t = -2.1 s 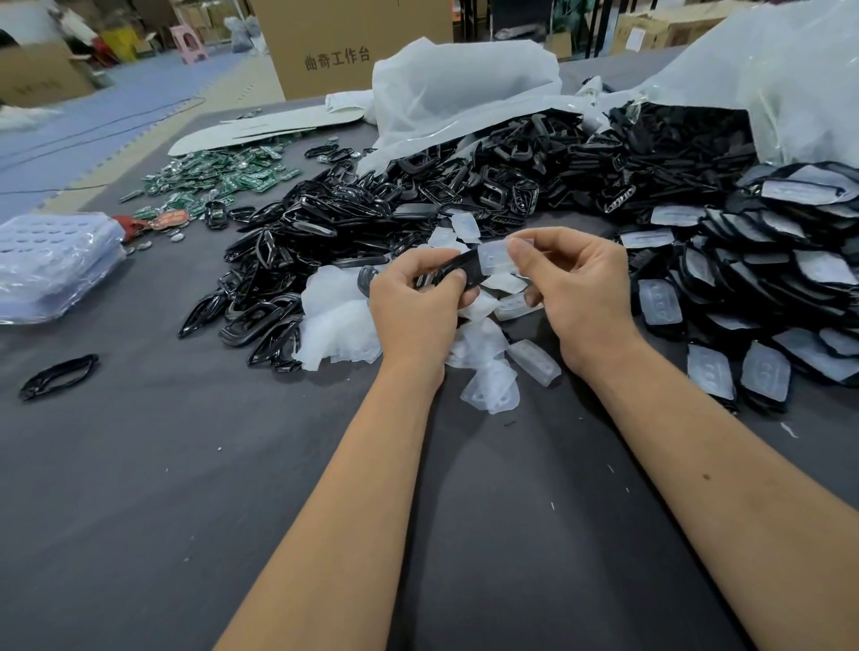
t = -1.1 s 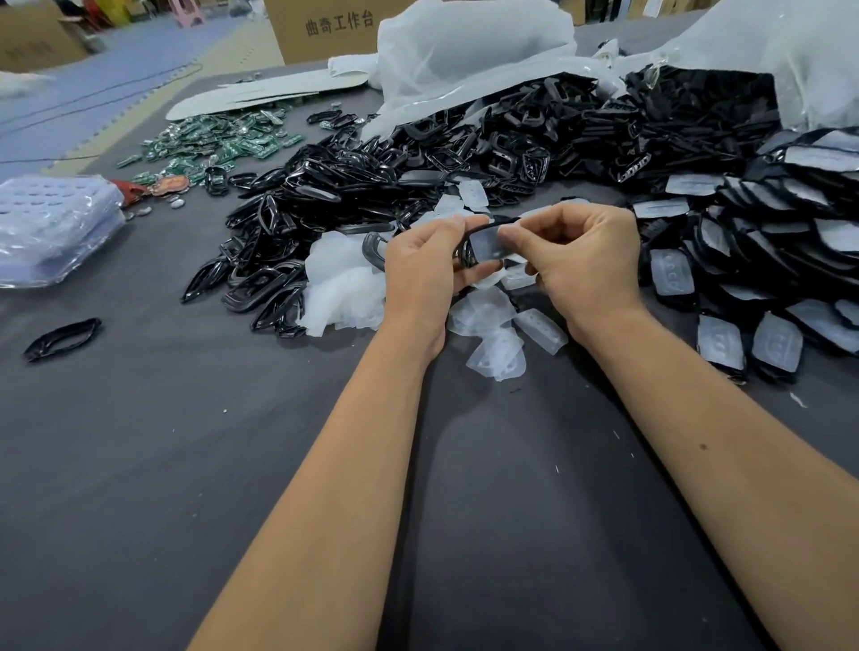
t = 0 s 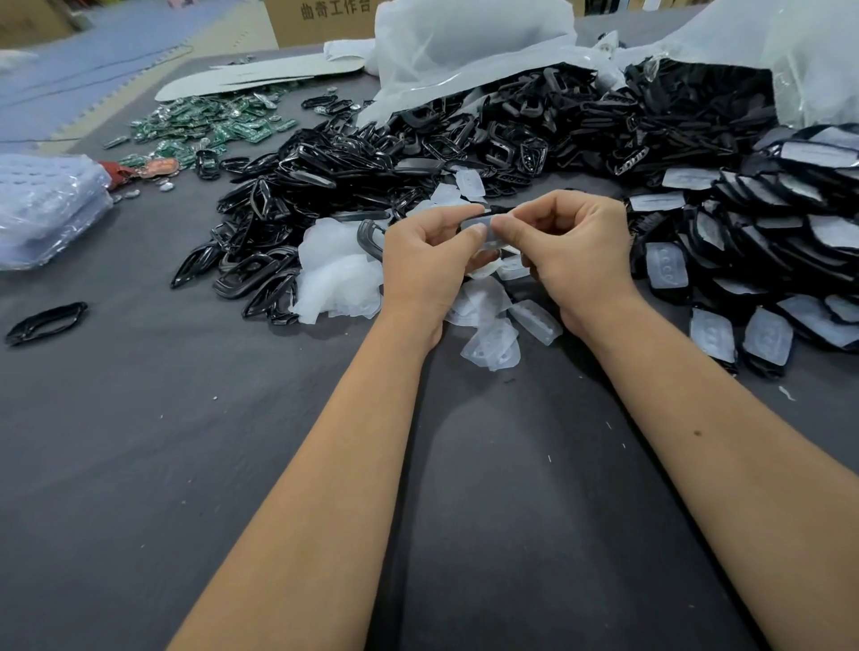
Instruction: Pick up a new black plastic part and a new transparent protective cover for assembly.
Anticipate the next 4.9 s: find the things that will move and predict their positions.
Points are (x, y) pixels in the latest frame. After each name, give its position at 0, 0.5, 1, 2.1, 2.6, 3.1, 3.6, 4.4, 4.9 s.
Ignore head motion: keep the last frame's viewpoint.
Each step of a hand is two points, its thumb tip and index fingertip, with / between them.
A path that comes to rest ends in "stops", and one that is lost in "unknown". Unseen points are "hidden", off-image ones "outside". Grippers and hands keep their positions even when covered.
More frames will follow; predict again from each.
right hand: (491, 220)/(508, 225) (493, 217)/(514, 226) (493, 218)/(513, 227) (493, 217)/(513, 226) (491, 219)/(513, 226) (510, 209)/(514, 215) (506, 211)/(509, 221) (511, 228)/(505, 224) (504, 227)/(498, 216)

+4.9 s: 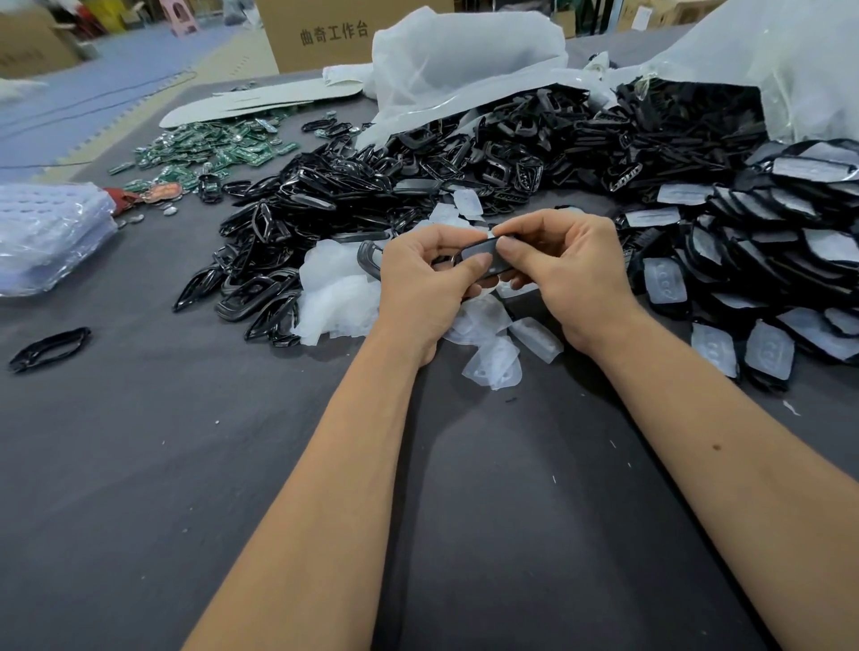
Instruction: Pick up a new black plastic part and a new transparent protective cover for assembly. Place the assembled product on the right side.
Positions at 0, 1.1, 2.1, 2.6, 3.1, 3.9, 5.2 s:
black key fob shell: (485, 256) (473, 224) (466, 227) (476, 225) (481, 237) (481, 234) (782, 170)
translucent silicone cover: (485, 256) hidden hidden hidden hidden (480, 231) (780, 164)
left hand: (486, 262)/(486, 241) (459, 226)/(467, 222) (454, 226)/(458, 230) (458, 221)/(463, 231) (464, 229)/(473, 234) (462, 235)/(469, 233) (516, 211)/(520, 202)
right hand: (501, 245)/(495, 235) (495, 230)/(478, 243) (489, 252)/(486, 232) (496, 249)/(489, 215) (504, 238)/(490, 222) (496, 240)/(503, 220) (587, 195)/(558, 188)

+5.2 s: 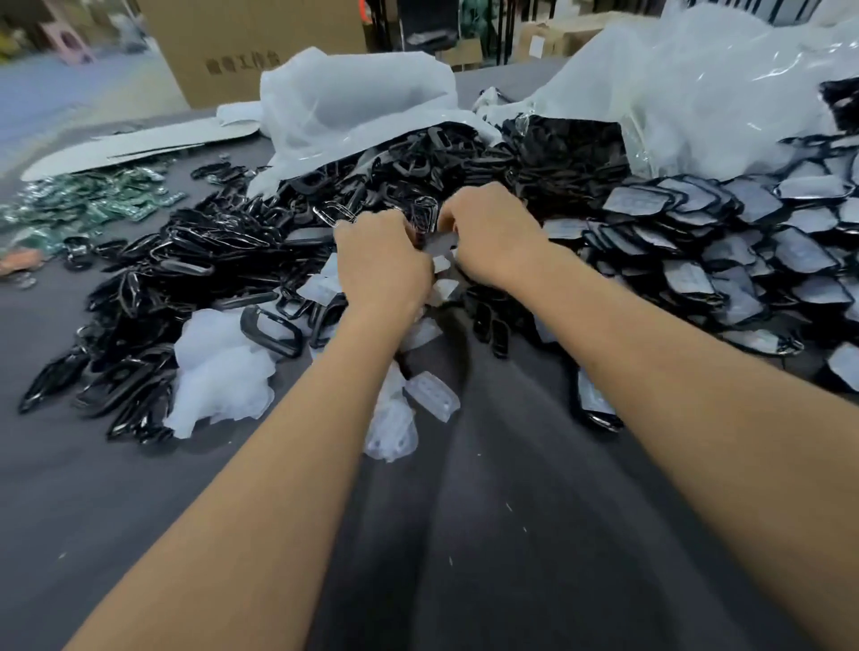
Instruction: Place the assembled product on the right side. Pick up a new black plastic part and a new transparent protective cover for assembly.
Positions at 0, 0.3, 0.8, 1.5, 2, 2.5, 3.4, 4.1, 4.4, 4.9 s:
black key fob shell: hidden hidden hidden (364, 271) (320, 310) (342, 300) (346, 301) (352, 300) (342, 300) (347, 310)
black button insert: hidden hidden hidden hidden hidden hidden (361, 289) (362, 291) (351, 293) (352, 309)
black plastic frame: hidden hidden hidden (415, 241) (355, 216) hidden hidden hidden hidden hidden
left hand: (405, 258)/(411, 246) (354, 241)/(357, 235) (345, 224)/(364, 207) (359, 306)/(356, 252) (296, 311)/(312, 293) (301, 303)/(321, 295) (309, 309)/(319, 296) (331, 318)/(340, 292) (313, 315)/(334, 287) (331, 312)/(343, 293)
right hand: (473, 236)/(447, 229) (435, 227)/(426, 210) (416, 229)/(399, 205) (417, 251)/(403, 236) (405, 241)/(396, 213) (419, 233)/(413, 238) (376, 266)/(391, 293) (382, 283)/(389, 281) (364, 282)/(377, 293) (356, 289)/(371, 300)

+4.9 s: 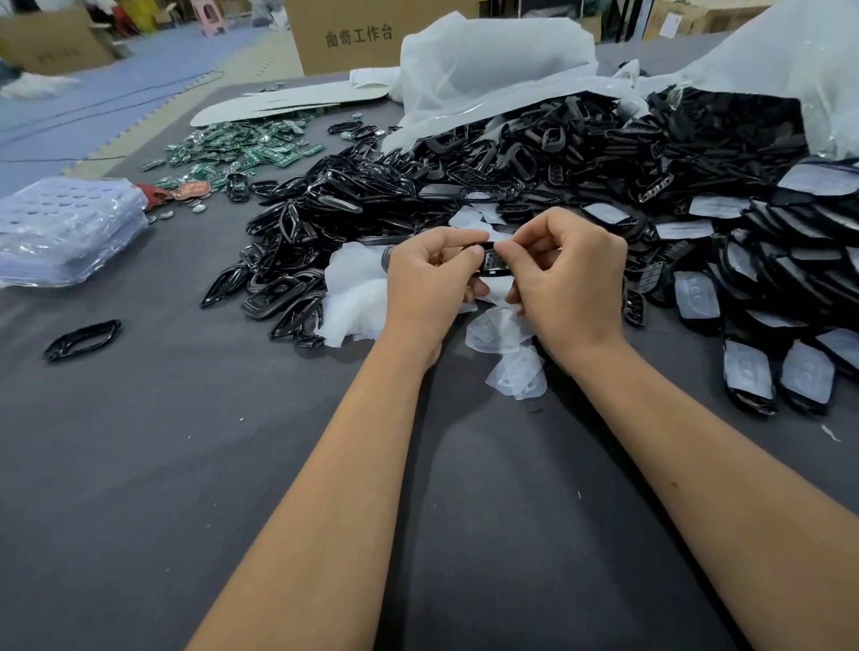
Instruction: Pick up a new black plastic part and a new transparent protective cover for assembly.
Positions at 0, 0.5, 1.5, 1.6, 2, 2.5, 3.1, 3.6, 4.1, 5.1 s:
black key fob shell: (489, 259) (486, 247) (433, 228) (432, 226) (466, 261) (470, 260) (475, 253) (462, 240) (473, 254) (482, 257)
translucent silicone cover: hidden hidden hidden hidden hidden (520, 244) (529, 250) (539, 243) (516, 254) (490, 256)
black button insert: (494, 259) (488, 250) (437, 224) (436, 222) (469, 260) (472, 259) (479, 250) (466, 237) (477, 252) hidden
left hand: (470, 260)/(487, 242) (472, 258)/(480, 237) (427, 235)/(420, 218) (426, 234)/(420, 218) (457, 271)/(460, 257) (459, 272)/(461, 262) (464, 252)/(474, 235) (450, 253)/(456, 226) (460, 265)/(471, 236) (451, 232)/(487, 238)
right hand: (504, 239)/(516, 252) (497, 244)/(510, 253) (491, 265)/(499, 265) (487, 269)/(493, 269) (475, 290)/(489, 291) (538, 228)/(543, 243) (529, 248)/(524, 230) (525, 239)/(529, 217) (522, 239)/(518, 231) (507, 248)/(520, 249)

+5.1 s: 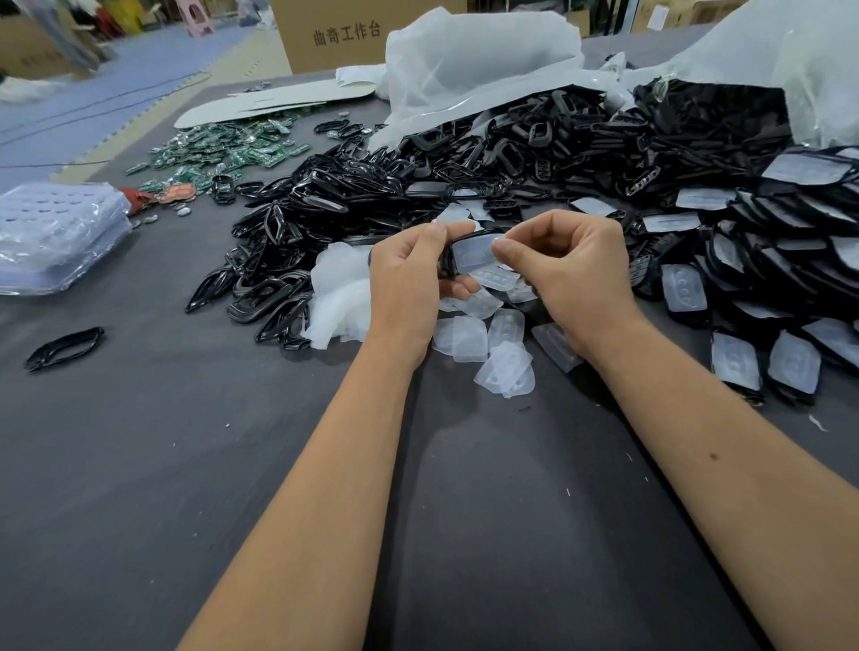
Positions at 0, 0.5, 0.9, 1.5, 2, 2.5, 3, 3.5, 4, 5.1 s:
left hand: (436, 229)/(472, 235) (465, 258)/(477, 236) (466, 255)/(477, 237) (464, 261)/(479, 236) (465, 259)/(480, 237) (458, 258)/(478, 237) (466, 256)/(488, 238) (467, 258)/(481, 243) (473, 265)/(476, 252) (454, 260)/(457, 242)
right hand: (494, 244)/(507, 245) (493, 248)/(507, 250) (493, 248)/(508, 251) (493, 249)/(507, 252) (493, 249)/(507, 252) (489, 250)/(511, 245) (485, 244)/(501, 251) (494, 250)/(499, 250) (496, 257)/(498, 258) (481, 271)/(481, 235)

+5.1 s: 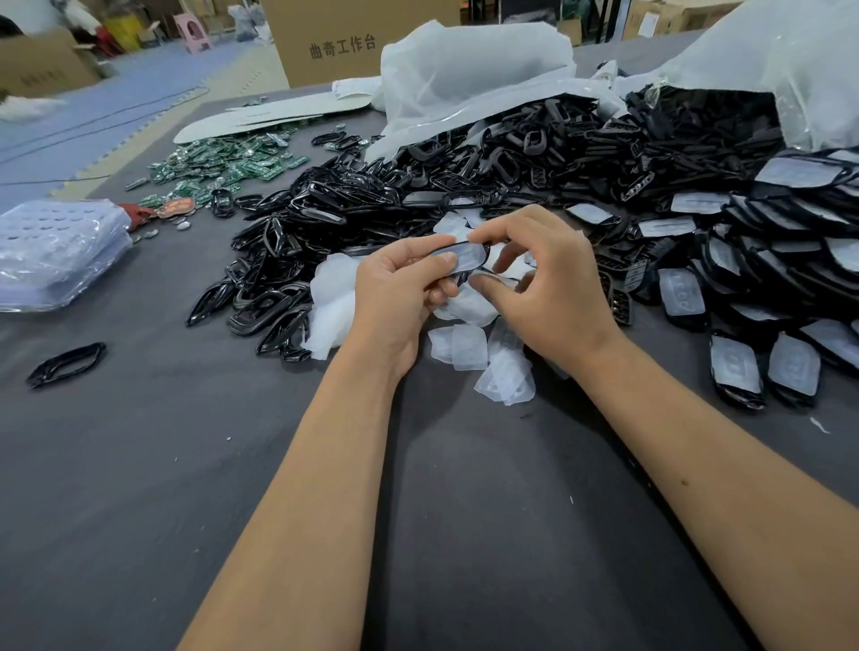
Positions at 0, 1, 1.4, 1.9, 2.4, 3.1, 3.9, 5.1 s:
black key fob shell: (459, 259) (476, 242) (473, 240) (477, 237) (481, 243) (478, 251) stops
translucent silicone cover: (460, 258) hidden hidden hidden (483, 243) (478, 251) stops
left hand: (452, 269)/(454, 251) (455, 242)/(471, 243) (455, 241)/(467, 247) (453, 241)/(464, 250) (460, 266)/(455, 256) (462, 243)/(445, 253) (461, 243)/(453, 257) (461, 249)/(455, 260)
right hand: (479, 279)/(478, 244) (501, 256)/(495, 228) (495, 261)/(498, 230) (498, 264)/(501, 227) (533, 240)/(516, 209) (492, 243)/(496, 252) (489, 245)/(496, 248) (490, 251)/(499, 254)

